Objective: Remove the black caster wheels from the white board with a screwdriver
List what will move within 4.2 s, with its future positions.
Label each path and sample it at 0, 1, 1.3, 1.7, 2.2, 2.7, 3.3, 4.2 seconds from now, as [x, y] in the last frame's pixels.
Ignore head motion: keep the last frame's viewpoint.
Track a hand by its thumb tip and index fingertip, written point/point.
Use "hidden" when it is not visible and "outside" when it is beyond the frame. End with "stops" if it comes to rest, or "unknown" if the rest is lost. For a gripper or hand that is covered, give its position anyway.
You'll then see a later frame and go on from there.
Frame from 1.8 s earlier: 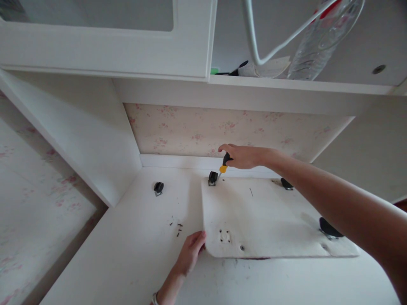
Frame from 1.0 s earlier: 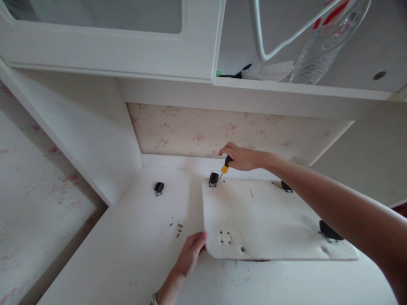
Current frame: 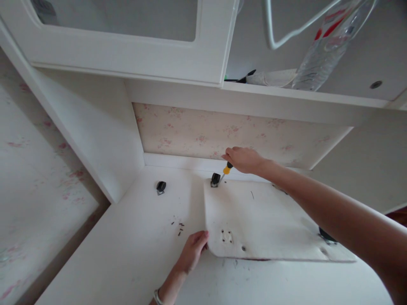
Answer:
yellow and black screwdriver: [227, 169] [248, 191] [241, 215] [238, 224] [233, 228] [238, 188] [225, 177] [219, 168]
small dark screw: [219, 183] [224, 185] [205, 191] [200, 200] [194, 204] [192, 212] [189, 220] [192, 217]
left hand: [209, 232]/[205, 246] [201, 230]/[202, 240] [206, 216]/[206, 221] [204, 205]/[203, 213] [198, 204]/[198, 209] [188, 228]/[191, 234] [191, 225]/[194, 229] [210, 227]/[205, 241]
right hand: [226, 157]/[226, 159] [263, 200]/[259, 192] [260, 230]/[255, 218] [259, 241]/[251, 226] [251, 245]/[247, 231] [250, 191]/[245, 186] [232, 176]/[228, 174] [224, 162]/[223, 163]

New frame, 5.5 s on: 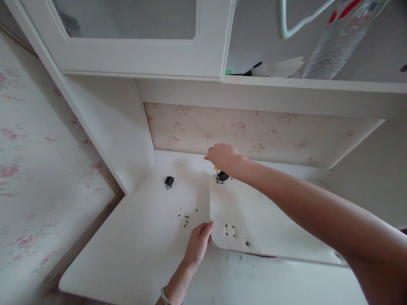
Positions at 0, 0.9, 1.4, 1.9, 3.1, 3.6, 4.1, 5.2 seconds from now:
yellow and black screwdriver: [216, 168] [215, 165] [214, 165] [215, 160] [216, 159] [218, 165] stops
left hand: [213, 222]/[207, 237] [212, 223]/[206, 236] [212, 221]/[209, 234] [209, 167]/[207, 160] [220, 162]/[216, 162] [219, 163]/[217, 162] [220, 166]/[217, 164] [219, 168]/[218, 163]
right hand: [207, 158]/[213, 158] [207, 154]/[207, 151] [208, 158]/[203, 152] [212, 150]/[205, 151] [211, 150]/[208, 143] unknown

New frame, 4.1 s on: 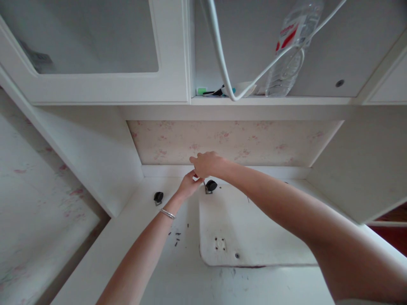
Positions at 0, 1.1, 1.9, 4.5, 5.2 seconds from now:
yellow and black screwdriver: [203, 179] [204, 177] [203, 175] [263, 237] [238, 200]
small dark screw: [207, 191] [206, 192] [205, 192] [185, 217] [181, 220]
left hand: [205, 178]/[202, 176] [204, 181]/[203, 175] [173, 275]/[172, 271] [185, 224]/[189, 219] [193, 253]/[191, 251]
right hand: [192, 172]/[193, 163] [201, 171]/[199, 164] [199, 166]/[197, 163] [274, 246]/[273, 245] [244, 205]/[244, 205]

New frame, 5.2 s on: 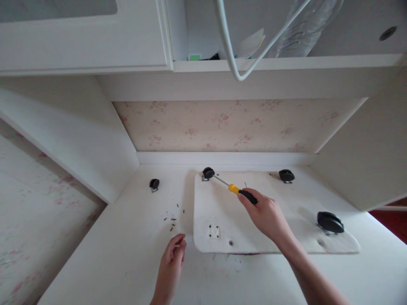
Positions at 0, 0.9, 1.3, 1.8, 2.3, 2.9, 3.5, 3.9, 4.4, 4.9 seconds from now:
yellow and black screwdriver: [234, 189] [234, 171] [227, 167] [222, 162] [219, 161] [212, 158] stops
left hand: [185, 240]/[185, 236] [187, 251]/[188, 248] [188, 254]/[189, 251] [191, 256]/[193, 255] stops
right hand: [240, 194]/[241, 194] [239, 169]/[244, 169] [231, 158]/[235, 162] [225, 154]/[229, 156] [222, 152]/[226, 153] [207, 145]/[214, 146] [202, 142]/[209, 142] [203, 146]/[211, 145] stops

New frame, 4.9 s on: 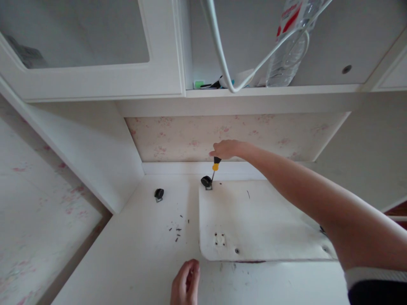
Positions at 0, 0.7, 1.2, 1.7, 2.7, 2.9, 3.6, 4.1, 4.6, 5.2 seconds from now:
right hand: [210, 156]/[215, 154] [210, 158]/[213, 156] [215, 155]/[215, 154] [217, 159]/[213, 154] [222, 162]/[216, 156] [217, 155]/[220, 153] [220, 162]/[217, 158] stops

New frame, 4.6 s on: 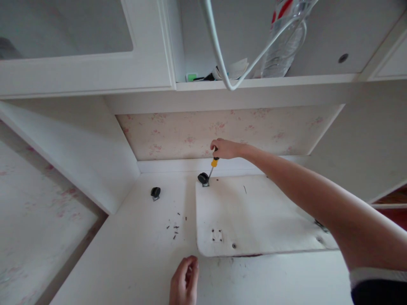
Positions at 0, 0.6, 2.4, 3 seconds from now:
yellow and black screwdriver: [214, 163] [216, 164] hidden [217, 246]
small dark screw: [209, 180] [208, 181] hidden [183, 214]
left hand: [197, 263]/[199, 263] [197, 263]/[198, 264] [196, 213]/[197, 219] [184, 214]/[187, 217]

